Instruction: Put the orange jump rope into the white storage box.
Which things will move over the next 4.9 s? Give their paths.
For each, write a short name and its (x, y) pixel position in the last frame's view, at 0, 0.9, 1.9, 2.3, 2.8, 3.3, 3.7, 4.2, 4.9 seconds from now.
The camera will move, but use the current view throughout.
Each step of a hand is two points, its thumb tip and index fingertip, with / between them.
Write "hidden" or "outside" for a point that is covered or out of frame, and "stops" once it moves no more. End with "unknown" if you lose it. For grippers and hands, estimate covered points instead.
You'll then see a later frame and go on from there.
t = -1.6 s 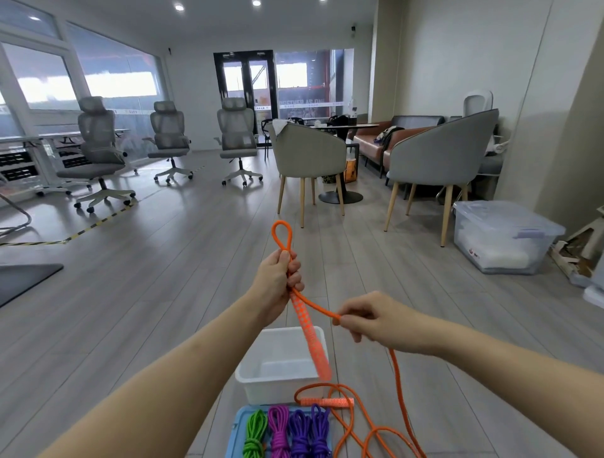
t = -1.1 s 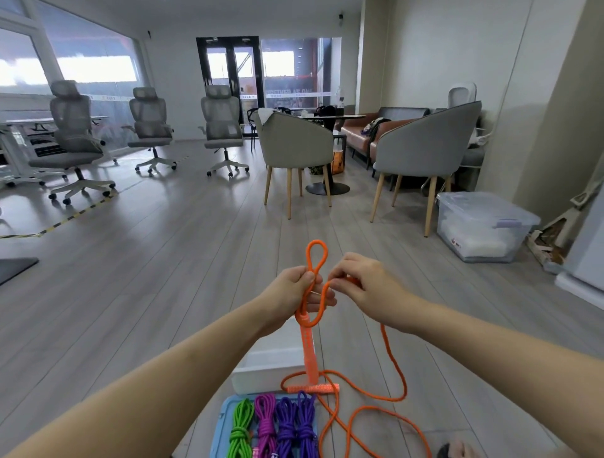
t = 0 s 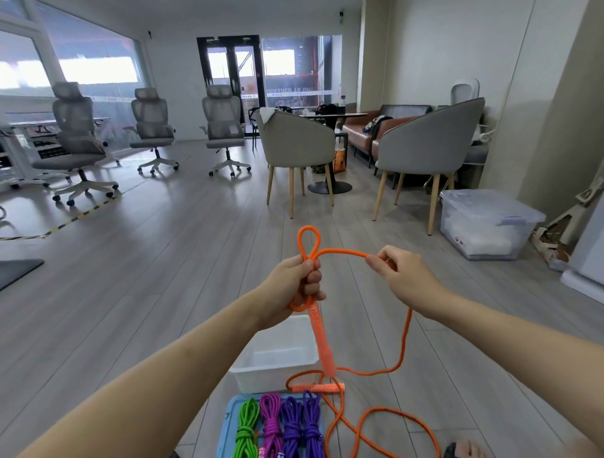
orange jump rope: (310, 281) (319, 279) (287, 271) (318, 291) (310, 312) (312, 282) (317, 280) (291, 266) (289, 274)
left hand: (313, 264)/(320, 268) (322, 257)/(337, 267) (287, 233)/(299, 244) (323, 261)/(341, 277) (328, 308)/(329, 318) (319, 263)/(326, 271) (322, 262)/(337, 270) (282, 241)/(292, 245) (298, 239)/(301, 264)
right hand: (367, 256)/(376, 270) (326, 263)/(342, 268) (343, 277)/(339, 282) (331, 271)/(328, 266) (355, 271)/(364, 270) (349, 257)/(338, 248) (333, 274)/(326, 268) (306, 296)/(296, 294) (333, 281)/(333, 280)

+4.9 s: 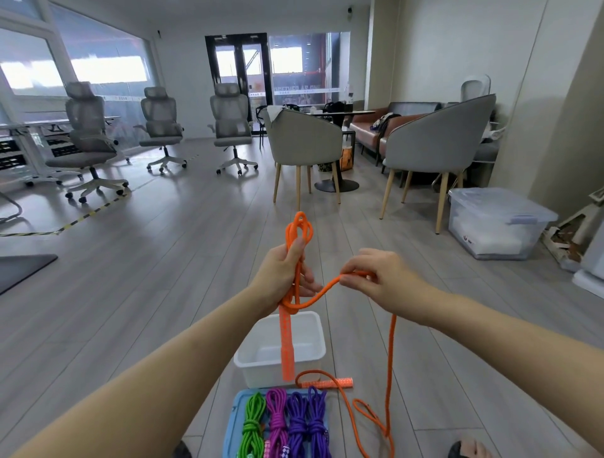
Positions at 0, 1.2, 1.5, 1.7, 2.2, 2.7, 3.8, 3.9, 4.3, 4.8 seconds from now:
orange jump rope: (295, 270) (303, 269) (309, 271) (320, 273) (318, 270) (263, 240) (313, 292) (313, 291) (296, 269) (316, 269)
left hand: (305, 235)/(308, 261) (312, 238)/(314, 254) (318, 243)/(321, 257) (333, 253)/(341, 263) (321, 249)/(328, 259) (252, 207)/(261, 218) (340, 268)/(335, 287) (340, 275)/(328, 286) (310, 238)/(313, 254) (327, 252)/(335, 264)
right hand: (339, 278)/(340, 277) (371, 257)/(359, 258) (349, 255)/(345, 240) (332, 257)/(333, 254) (325, 268)/(331, 272) (322, 297)/(324, 310) (336, 270)/(361, 270) (345, 260)/(363, 265) (374, 258)/(366, 260) (330, 261)/(331, 259)

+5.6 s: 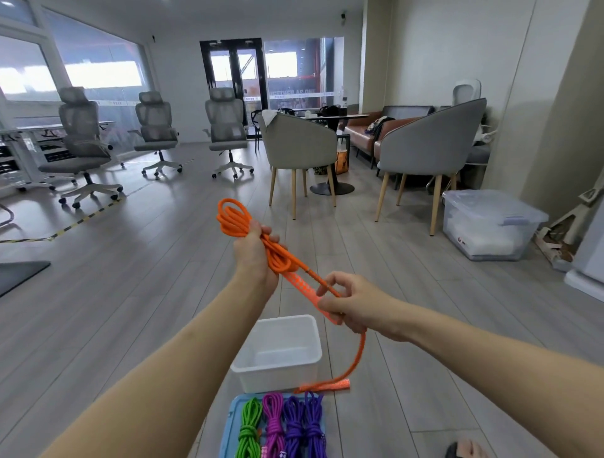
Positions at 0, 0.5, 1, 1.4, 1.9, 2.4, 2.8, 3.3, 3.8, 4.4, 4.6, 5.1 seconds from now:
orange jump rope: (264, 244) (272, 242) (280, 239) (253, 229) (290, 246) (307, 251) (315, 259) (317, 267) (342, 356) (331, 286) (337, 289) (338, 359)
left hand: (257, 222)/(265, 228) (270, 221)/(274, 225) (275, 217)/(282, 220) (245, 208)/(261, 219) (296, 227)/(300, 234) (321, 234)/(321, 243) (322, 240)/(332, 245) (342, 248)/(330, 257) (353, 376)/(350, 357) (352, 288)/(340, 261) (357, 270)/(348, 264) (359, 369)/(352, 361)
right hand: (318, 300)/(318, 295) (321, 281)/(319, 291) (341, 332)/(336, 332) (366, 263)/(364, 277) (349, 215)/(339, 215) (354, 219)/(350, 220) (350, 231)/(348, 232) (351, 241)/(356, 249) (338, 294)/(353, 306) (358, 284)/(358, 299) (355, 287)/(363, 305) (337, 326)/(352, 327)

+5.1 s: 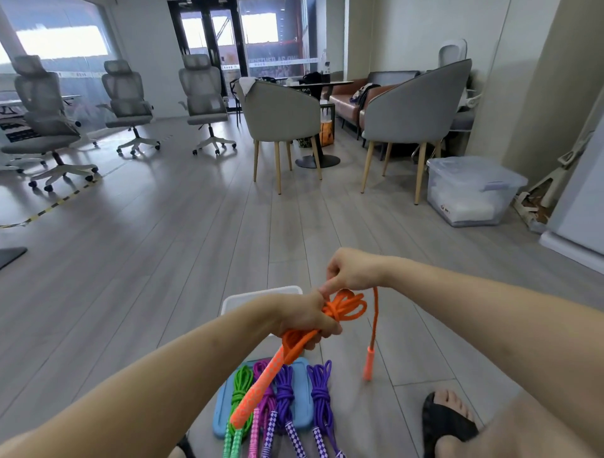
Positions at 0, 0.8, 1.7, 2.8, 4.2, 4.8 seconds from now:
orange jump rope: (319, 323) (301, 252) (309, 245) (316, 223) (330, 241) (313, 244)
left hand: (339, 330)/(332, 324) (320, 257)/(313, 229) (315, 255)/(310, 233) (307, 216)/(312, 225) (319, 228)/(319, 256) (304, 239)/(315, 253)
right hand: (317, 292)/(332, 292) (314, 231)/(318, 246) (324, 225)/(329, 245) (333, 212)/(340, 235) (344, 261)/(361, 269) (328, 248)/(336, 269)

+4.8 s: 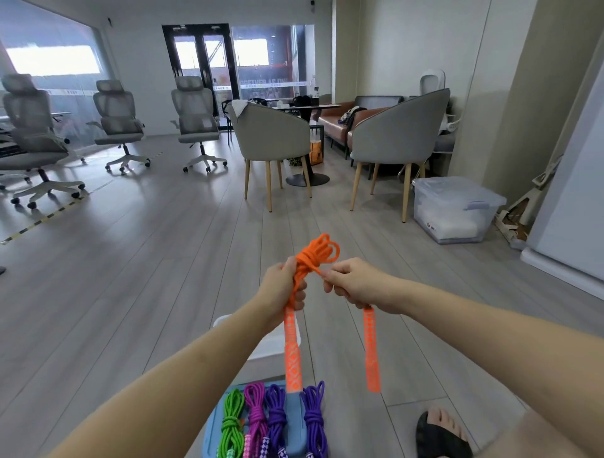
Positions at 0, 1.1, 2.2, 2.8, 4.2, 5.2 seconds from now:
orange jump rope: (306, 265) (326, 242) (327, 246) (325, 248) (322, 254) (301, 258)
left hand: (297, 260)/(307, 274) (328, 254)/(337, 256) (321, 268)/(325, 269) (314, 272)/(324, 274) (325, 253)/(331, 257) (297, 235)/(308, 256)
right hand: (321, 269)/(328, 290) (338, 236)/(327, 246) (333, 261)/(329, 256) (329, 261)/(324, 255) (335, 276)/(331, 262) (329, 252)/(337, 264)

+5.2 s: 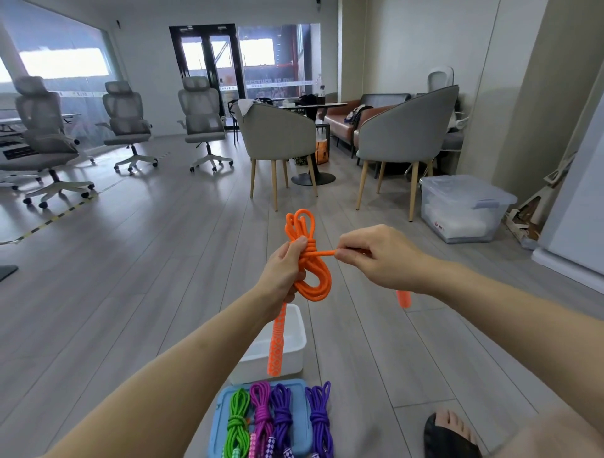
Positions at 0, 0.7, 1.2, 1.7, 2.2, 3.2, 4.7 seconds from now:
orange jump rope: (307, 257) (327, 238) (306, 227) (320, 232) (319, 226) (319, 221) (295, 222)
left hand: (303, 234)/(314, 255) (327, 219)/(336, 241) (303, 207)/(311, 231) (320, 213)/(327, 236) (318, 208)/(326, 212) (321, 205)/(327, 206) (297, 205)/(301, 208)
right hand: (336, 251)/(344, 263) (345, 287)/(346, 282) (353, 249)/(353, 250) (347, 223)/(336, 231) (345, 223)/(334, 231) (330, 226)/(316, 233) (293, 295)/(295, 290)

